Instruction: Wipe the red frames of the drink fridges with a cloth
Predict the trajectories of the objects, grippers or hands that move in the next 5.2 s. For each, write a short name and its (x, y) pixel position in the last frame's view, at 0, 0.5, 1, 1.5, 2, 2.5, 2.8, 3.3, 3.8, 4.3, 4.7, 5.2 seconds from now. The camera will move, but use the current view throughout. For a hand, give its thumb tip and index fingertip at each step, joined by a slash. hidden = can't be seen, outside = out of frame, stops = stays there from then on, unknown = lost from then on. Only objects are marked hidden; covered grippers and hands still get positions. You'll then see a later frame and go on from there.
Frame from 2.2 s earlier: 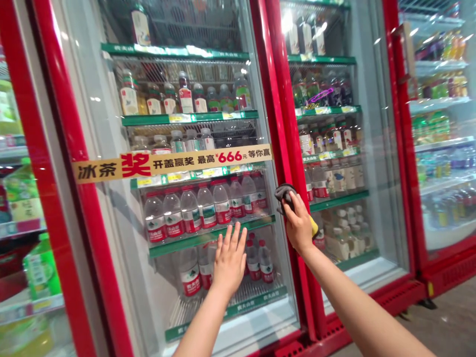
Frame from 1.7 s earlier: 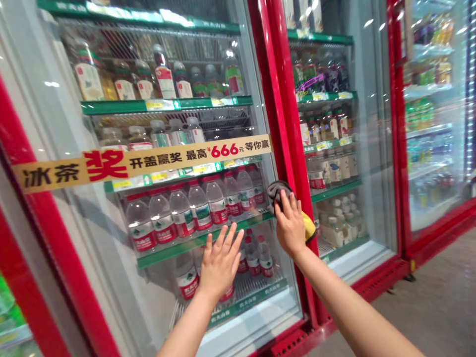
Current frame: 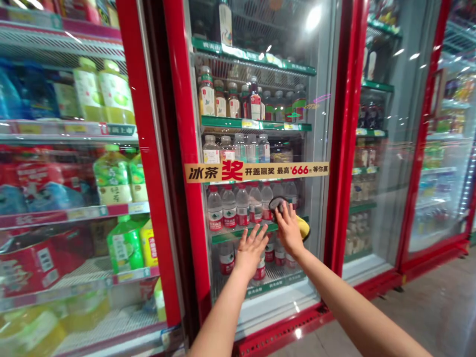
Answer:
yellow and gray cleaning cloth: (288, 218) (272, 231) (251, 242) (235, 243) (228, 244) (223, 217) (229, 226) (261, 205) (301, 206) (316, 210) (325, 212) (337, 208)
left hand: (259, 259)/(270, 236) (240, 274)/(249, 247) (210, 280)/(216, 255) (197, 288)/(202, 262) (202, 292)/(193, 262) (207, 279)/(193, 250) (213, 272)/(200, 244) (237, 251)/(229, 224) (261, 237)/(260, 212) (278, 237)/(286, 211) stops
right hand: (283, 225)/(274, 210) (264, 238)/(251, 233) (239, 253)/(222, 251) (220, 261)/(207, 258) (212, 267)/(199, 265) (209, 234)/(194, 228) (217, 242)/(202, 239) (253, 216)/(240, 205) (293, 210)/(287, 193) (314, 215)/(314, 195) (326, 215)/(323, 196) (331, 211)/(325, 196)

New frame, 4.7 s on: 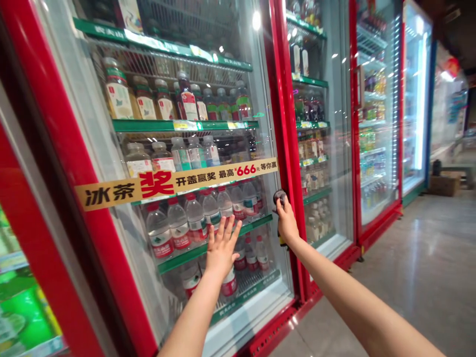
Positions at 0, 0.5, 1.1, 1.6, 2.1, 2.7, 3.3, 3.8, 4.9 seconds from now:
yellow and gray cleaning cloth: (283, 212) (294, 206) (292, 199) (275, 195) (257, 200) (237, 196) (166, 217) (140, 225) (207, 178)
left hand: (237, 256)/(241, 222) (237, 254)/(241, 223) (237, 256)/(241, 223) (227, 258)/(230, 228) (206, 260)/(201, 229) (177, 276)/(166, 242) (162, 294)/(164, 272) (169, 287)/(162, 260) (162, 292)/(157, 255)
right hand: (285, 215)/(278, 196) (289, 210)/(282, 196) (289, 206)/(280, 191) (272, 197)/(269, 180) (252, 207)/(238, 192) (232, 203)/(218, 184) (155, 229)/(119, 220) (117, 251)/(81, 263) (191, 186)/(178, 169)

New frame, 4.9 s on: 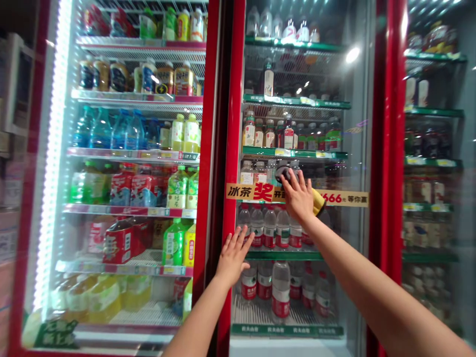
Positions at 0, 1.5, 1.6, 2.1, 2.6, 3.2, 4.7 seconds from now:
yellow and gray cleaning cloth: (299, 190) (381, 179) (377, 174) (354, 189) (326, 189) (309, 200) (264, 171)
left hand: (246, 264)/(253, 234) (296, 245)/(307, 213) (296, 246)/(307, 213) (296, 246)/(306, 214) (294, 250)/(303, 219) (252, 244)/(261, 211) (251, 248)/(256, 218)
right hand: (285, 193)/(279, 179) (374, 173)/(366, 166) (370, 168)/(365, 159) (347, 181)/(358, 164) (318, 193)/(312, 177) (299, 202)/(283, 191) (252, 177)/(242, 165)

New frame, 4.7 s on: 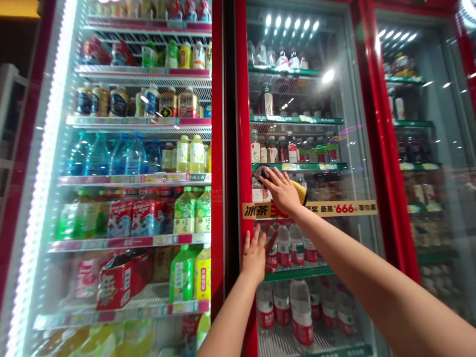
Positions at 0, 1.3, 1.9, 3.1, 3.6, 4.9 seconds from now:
yellow and gray cleaning cloth: (281, 186) (393, 189) (389, 186) (341, 193) (311, 186) (295, 164)
left hand: (274, 269)/(276, 235) (337, 226)/(344, 203) (335, 224)/(339, 197) (280, 240)/(289, 205) (278, 244)/(284, 212) (280, 244)/(284, 214)
right hand: (269, 193)/(258, 182) (383, 190)/(371, 178) (376, 184)/(364, 174) (330, 195)/(318, 182) (297, 190)/(284, 182) (283, 172)/(271, 164)

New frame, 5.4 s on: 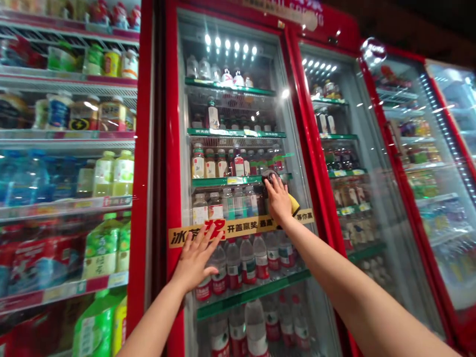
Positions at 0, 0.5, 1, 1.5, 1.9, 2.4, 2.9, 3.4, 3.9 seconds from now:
yellow and gray cleaning cloth: (280, 193) (304, 197) (316, 169) (293, 179) (275, 181) (247, 188) (237, 179) (206, 173) (198, 178)
left hand: (220, 271)/(221, 234) (275, 237)/(279, 215) (286, 205)/(292, 188) (271, 218)/(280, 206) (228, 217)/(245, 205) (206, 238)/(222, 216) (193, 245)/(206, 214) (163, 256)/(175, 218) (149, 243)/(158, 200)
right hand: (268, 198)/(259, 181) (297, 196)/(286, 186) (309, 176)/(300, 166) (289, 191)/(282, 172) (271, 194)/(263, 174) (239, 197)/(228, 192) (221, 191)/(211, 193) (191, 186)/(173, 183) (179, 194)/(162, 192)

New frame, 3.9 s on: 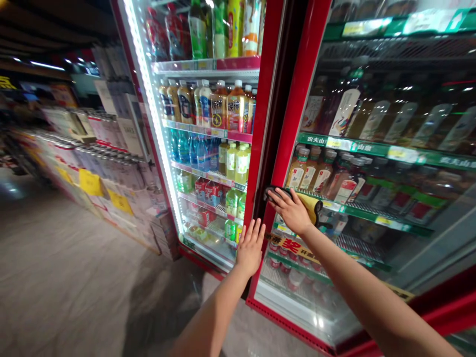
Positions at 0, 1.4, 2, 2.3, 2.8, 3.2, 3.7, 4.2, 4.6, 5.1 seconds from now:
yellow and gray cleaning cloth: (295, 205) (350, 214) (395, 246) (426, 249) outside outside outside (456, 248) outside (430, 234)
left hand: (258, 250)/(265, 225) (286, 222)/(301, 204) (327, 230)/(354, 218) (347, 237)/(378, 227) (360, 234)/(393, 229) (358, 229)/(394, 226) (357, 234)/(393, 228) (359, 235)/(396, 227) (359, 238)/(395, 228) (341, 236)/(370, 223)
right hand: (277, 217)/(267, 210) (331, 219)/(322, 206) (389, 248)/(422, 233) (405, 251)/(448, 236) outside (455, 272)/(473, 245) (447, 265)/(464, 241) (433, 255)/(459, 227) (442, 244)/outside (414, 243)/(415, 217)

